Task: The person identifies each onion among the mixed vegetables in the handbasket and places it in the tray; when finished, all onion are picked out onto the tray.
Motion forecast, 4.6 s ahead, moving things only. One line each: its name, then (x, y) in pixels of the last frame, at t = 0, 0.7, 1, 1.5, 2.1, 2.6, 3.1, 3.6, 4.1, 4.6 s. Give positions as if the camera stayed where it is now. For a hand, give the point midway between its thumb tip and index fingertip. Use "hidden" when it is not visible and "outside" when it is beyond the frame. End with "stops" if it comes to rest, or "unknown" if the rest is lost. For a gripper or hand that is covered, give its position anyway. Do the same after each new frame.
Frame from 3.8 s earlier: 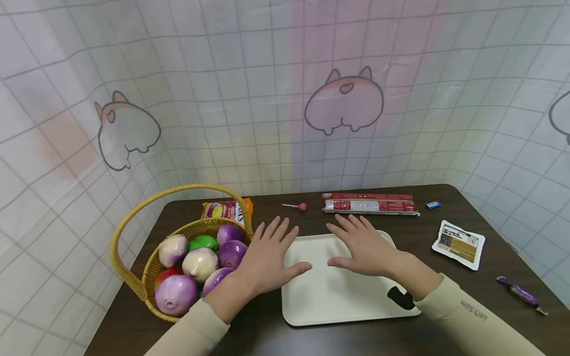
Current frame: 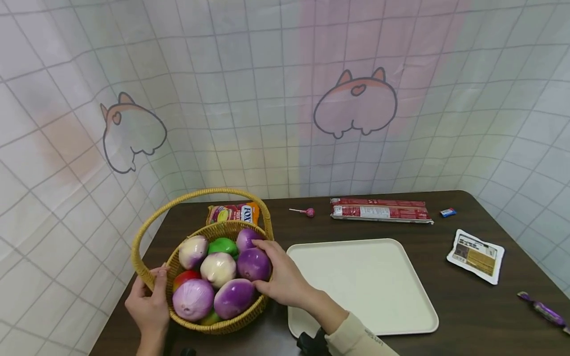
purple and white onion: (254, 265) (271, 247) (277, 242) (300, 239) (319, 230) (334, 227) (330, 238) (312, 253) (306, 261) (303, 261)
right hand: (253, 258) (269, 244) (275, 239) (297, 238) (315, 222) (332, 215) (325, 232) (307, 249) (301, 254) (299, 257)

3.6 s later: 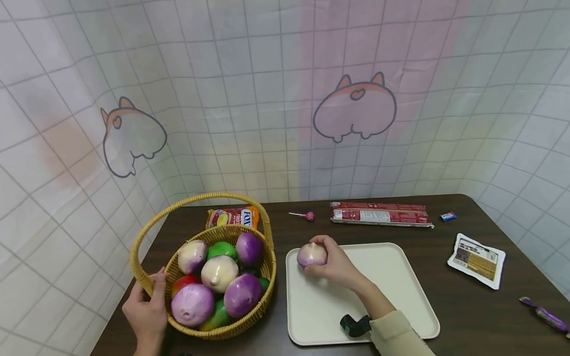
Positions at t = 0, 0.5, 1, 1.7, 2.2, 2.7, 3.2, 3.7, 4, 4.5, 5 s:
purple and white onion: (312, 257) (305, 265) stops
right hand: (307, 253) (301, 258) (299, 261) (299, 257) (304, 247) (282, 252) (263, 269) (251, 282) (246, 285) (244, 287) (241, 291)

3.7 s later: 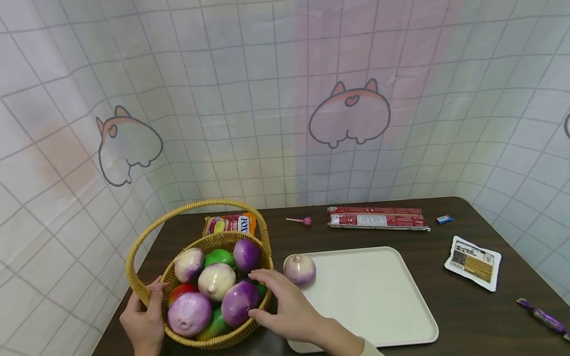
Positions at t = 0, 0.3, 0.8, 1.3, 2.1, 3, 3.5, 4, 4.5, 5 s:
purple and white onion: (240, 304) (240, 304) (239, 304) (235, 307) (245, 284) (262, 269) (283, 256) (315, 253) (334, 252) (339, 250)
right hand: (249, 288) (244, 292) (242, 294) (238, 298) (249, 278) (264, 264) (278, 252) (309, 249) (327, 249) (331, 243)

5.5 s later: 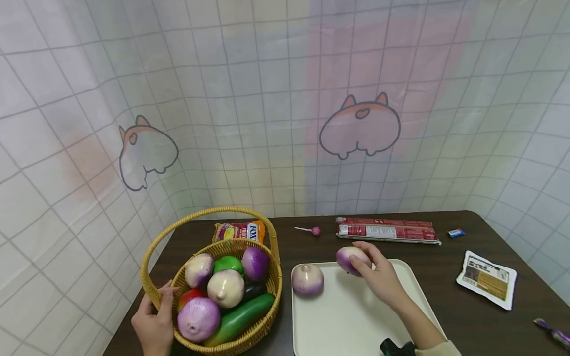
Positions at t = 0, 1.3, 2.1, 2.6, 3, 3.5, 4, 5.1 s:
purple and white onion: (354, 261) (347, 274) stops
right hand: (349, 247) (340, 266) (338, 269) (337, 266) (339, 265) (344, 256) (333, 257) (275, 280)

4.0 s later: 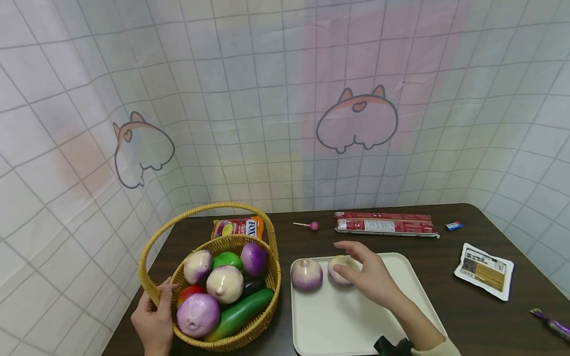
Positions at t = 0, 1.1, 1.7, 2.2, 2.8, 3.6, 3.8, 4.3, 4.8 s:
purple onion: (198, 314) (198, 314) (198, 314) (198, 314) (198, 315) (196, 319) (196, 319) (201, 320) (204, 324)
right hand: (331, 252) (273, 275) (243, 295) (219, 303) (206, 303) (199, 310) (198, 311) (204, 313) (206, 318)

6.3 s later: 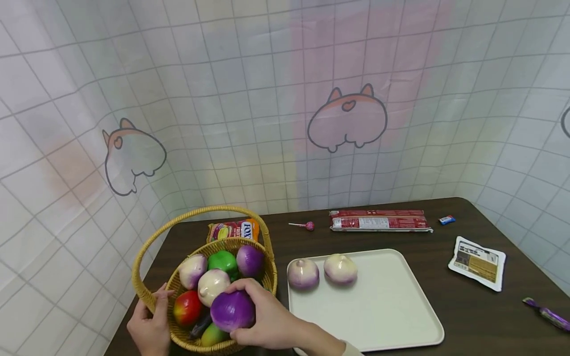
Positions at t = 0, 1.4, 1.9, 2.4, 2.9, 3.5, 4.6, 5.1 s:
purple onion: (232, 311) (284, 283) (304, 278) (326, 264) (352, 248) (375, 244) (381, 261) (378, 263)
right hand: (230, 307) (278, 280) (297, 274) (318, 259) (343, 244) (364, 237) (372, 254) (370, 258)

